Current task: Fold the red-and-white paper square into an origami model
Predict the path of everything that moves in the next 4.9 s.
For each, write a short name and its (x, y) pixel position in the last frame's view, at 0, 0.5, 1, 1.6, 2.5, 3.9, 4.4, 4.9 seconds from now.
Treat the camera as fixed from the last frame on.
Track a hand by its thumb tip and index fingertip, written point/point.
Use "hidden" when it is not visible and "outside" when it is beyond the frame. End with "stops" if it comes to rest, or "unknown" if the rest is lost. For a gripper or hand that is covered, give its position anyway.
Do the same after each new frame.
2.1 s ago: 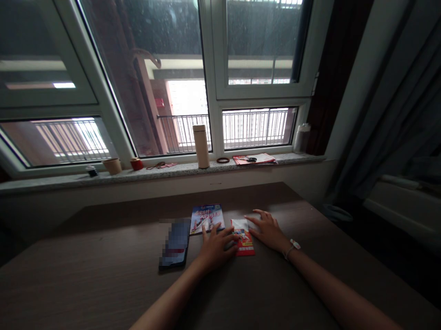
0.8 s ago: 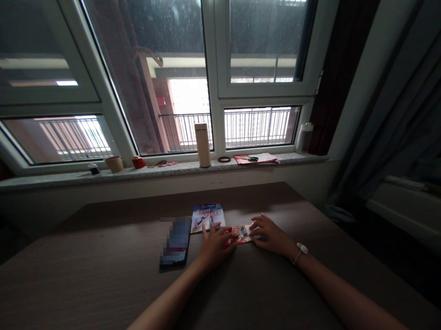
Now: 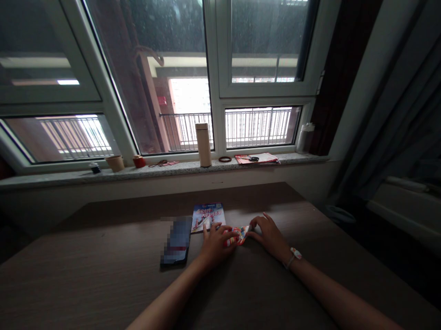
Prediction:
right hand: (248, 231)/(251, 228) (248, 233)/(244, 229) (247, 233)/(242, 230) (246, 234)/(242, 230) (245, 234)/(241, 230) (245, 234)/(241, 230) (245, 236)/(242, 231) (245, 240)/(242, 231)

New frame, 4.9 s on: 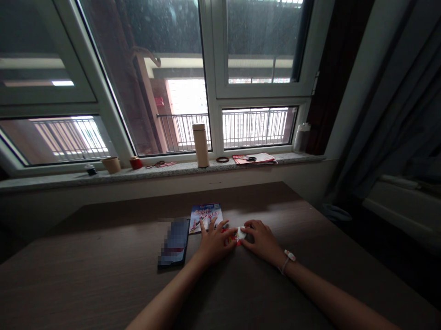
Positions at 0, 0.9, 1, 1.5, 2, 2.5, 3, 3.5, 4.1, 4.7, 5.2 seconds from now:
right hand: (242, 240)/(240, 231) (243, 240)/(241, 230) (243, 240)/(241, 230) (243, 241)/(241, 229) (243, 241)/(240, 229) (243, 240)/(241, 228) (243, 241)/(241, 229) (250, 239)/(244, 238) (249, 241)/(243, 240) (253, 234)/(248, 231) (256, 226)/(252, 223)

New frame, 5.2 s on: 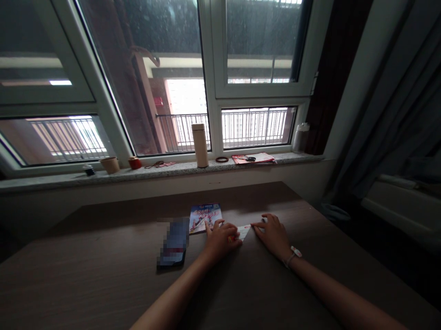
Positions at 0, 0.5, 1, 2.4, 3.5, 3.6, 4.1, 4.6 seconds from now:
right hand: (256, 226)/(252, 224) (255, 226)/(252, 225) (250, 225)/(253, 227) (243, 238)/(250, 226) (252, 225)/(255, 223) (253, 223)/(255, 223) (255, 221)/(254, 221) (251, 226)/(251, 228)

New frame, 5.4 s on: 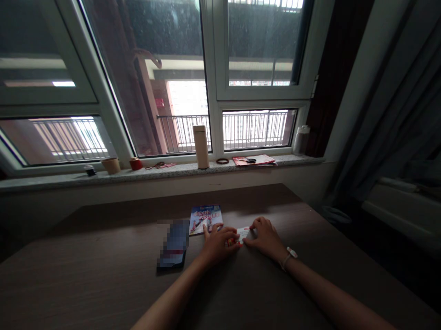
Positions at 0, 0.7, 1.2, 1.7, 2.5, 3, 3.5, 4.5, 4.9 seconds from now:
left hand: (240, 246)/(240, 239) (239, 246)/(239, 239) (239, 246)/(239, 239) (239, 246)/(239, 239) (239, 247)/(240, 235) (232, 234)/(234, 224) (232, 240)/(234, 224) (237, 243)/(238, 237) (237, 245)/(239, 232)
right hand: (246, 239)/(251, 230) (246, 238)/(251, 231) (248, 234)/(252, 227) (252, 227)/(253, 226) (248, 234)/(242, 235) (248, 229)/(243, 229) (252, 230)/(245, 225) (248, 233)/(242, 226) (248, 232)/(242, 230)

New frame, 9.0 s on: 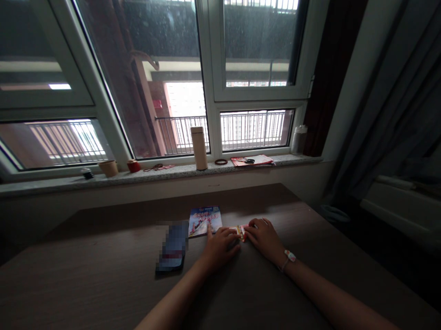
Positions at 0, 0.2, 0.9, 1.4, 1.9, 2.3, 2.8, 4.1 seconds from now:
left hand: (239, 247)/(242, 239) (239, 245)/(242, 237) (240, 245)/(243, 232) stops

